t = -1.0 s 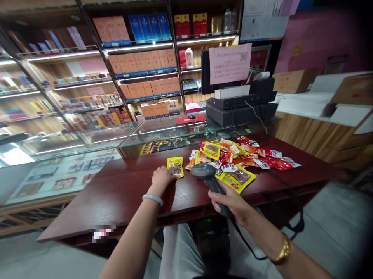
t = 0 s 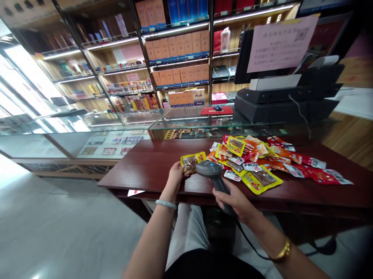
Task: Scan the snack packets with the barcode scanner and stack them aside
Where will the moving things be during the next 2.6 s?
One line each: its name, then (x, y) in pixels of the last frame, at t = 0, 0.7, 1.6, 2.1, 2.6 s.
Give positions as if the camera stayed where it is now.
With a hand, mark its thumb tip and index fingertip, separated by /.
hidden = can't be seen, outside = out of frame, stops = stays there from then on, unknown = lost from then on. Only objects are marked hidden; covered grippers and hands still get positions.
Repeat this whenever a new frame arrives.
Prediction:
gray handheld barcode scanner: (213, 174) (206, 178) (229, 175) (240, 171) (251, 166)
yellow snack packet: (192, 162) (192, 161) (162, 160) (163, 157) (163, 157)
yellow snack packet: (235, 145) (235, 145) (235, 145) (236, 143) (225, 144)
left hand: (187, 163)/(185, 163) (191, 164)/(187, 164) (178, 156)/(170, 147) (231, 144)/(222, 145) (218, 147)/(214, 149)
right hand: (209, 191)/(215, 191) (199, 195)/(208, 193) (222, 191)/(226, 190) unknown

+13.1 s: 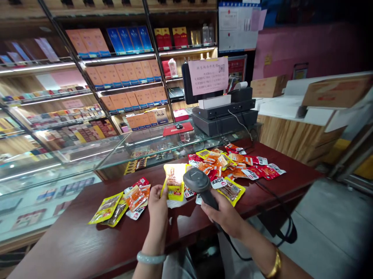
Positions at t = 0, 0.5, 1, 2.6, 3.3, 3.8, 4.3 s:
gray handheld barcode scanner: (200, 185) (207, 196) (210, 197) (201, 197) (214, 194) (203, 195) (202, 198)
yellow snack packet: (175, 181) (142, 189) (136, 191) stops
small orange snack packet: (181, 184) (181, 184) (181, 182) (118, 192) (118, 187) stops
long orange snack packet: hidden hidden hidden hidden (186, 178) (172, 183) (138, 185)
left hand: (169, 181)/(161, 189) (136, 194)/(130, 197) (179, 185)/(174, 184) (135, 196)/(129, 197) (182, 181)/(179, 181) (172, 185)/(163, 188) (140, 187)/(130, 193)
right hand: (197, 205)/(204, 205) (205, 216)/(207, 211) (207, 219)/(211, 214) (199, 218)/(206, 216) (212, 215)/(217, 212) (200, 216)/(206, 213) (201, 217)/(205, 216)

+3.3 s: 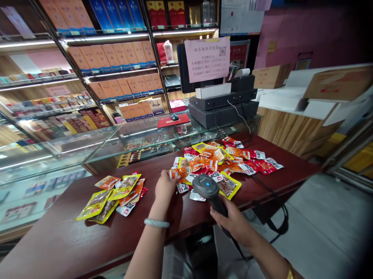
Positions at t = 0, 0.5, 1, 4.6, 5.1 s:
gray handheld barcode scanner: (209, 191) (197, 192) (196, 194) (213, 187) (202, 184)
long orange snack packet: (180, 174) (166, 179) (131, 180) (110, 191) (110, 191)
red and white snack packet: hidden hidden hidden (194, 172) (175, 170)
left hand: (177, 176)/(173, 175) (165, 180)/(156, 183) (131, 182)/(120, 188) (192, 182)/(188, 183) (179, 174)/(170, 177)
right hand: (205, 212)/(211, 208) (193, 214)/(200, 210) (194, 214)/(199, 212) (210, 207)/(214, 204) (200, 206)/(205, 203)

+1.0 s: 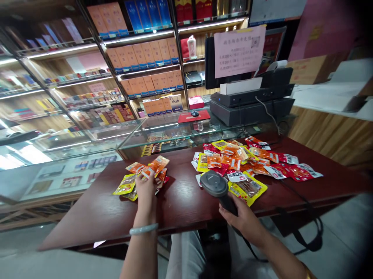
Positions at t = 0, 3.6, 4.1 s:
gray handheld barcode scanner: (217, 188) (236, 184) (225, 179)
long orange snack packet: (154, 167) (137, 175) (137, 175)
red and white snack packet: hidden (214, 167) (197, 163)
left hand: (155, 169)/(146, 174) (210, 177)/(206, 178) (200, 168)/(190, 170)
right hand: (215, 207)/(219, 206) (232, 202)/(236, 201) (223, 200)/(227, 198)

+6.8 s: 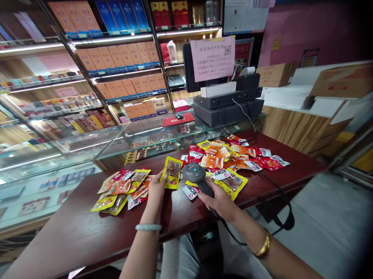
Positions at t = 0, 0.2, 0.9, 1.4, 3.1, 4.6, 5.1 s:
gray handheld barcode scanner: (197, 177) (194, 178) (196, 185) (205, 183) (210, 183) (206, 182) hidden
yellow snack packet: hidden (168, 174) (142, 177) (144, 167) stops
red and white snack packet: hidden hidden (176, 170) (177, 169) hidden (158, 176) (158, 176)
red and white snack packet: hidden hidden (190, 159) (190, 159) (190, 159) (180, 176) (162, 180)
right hand: (193, 197)/(200, 193) (190, 196)/(197, 193) (194, 204)/(195, 197) (205, 201)/(204, 194) (210, 202)/(211, 197) (203, 203)/(208, 201) unknown

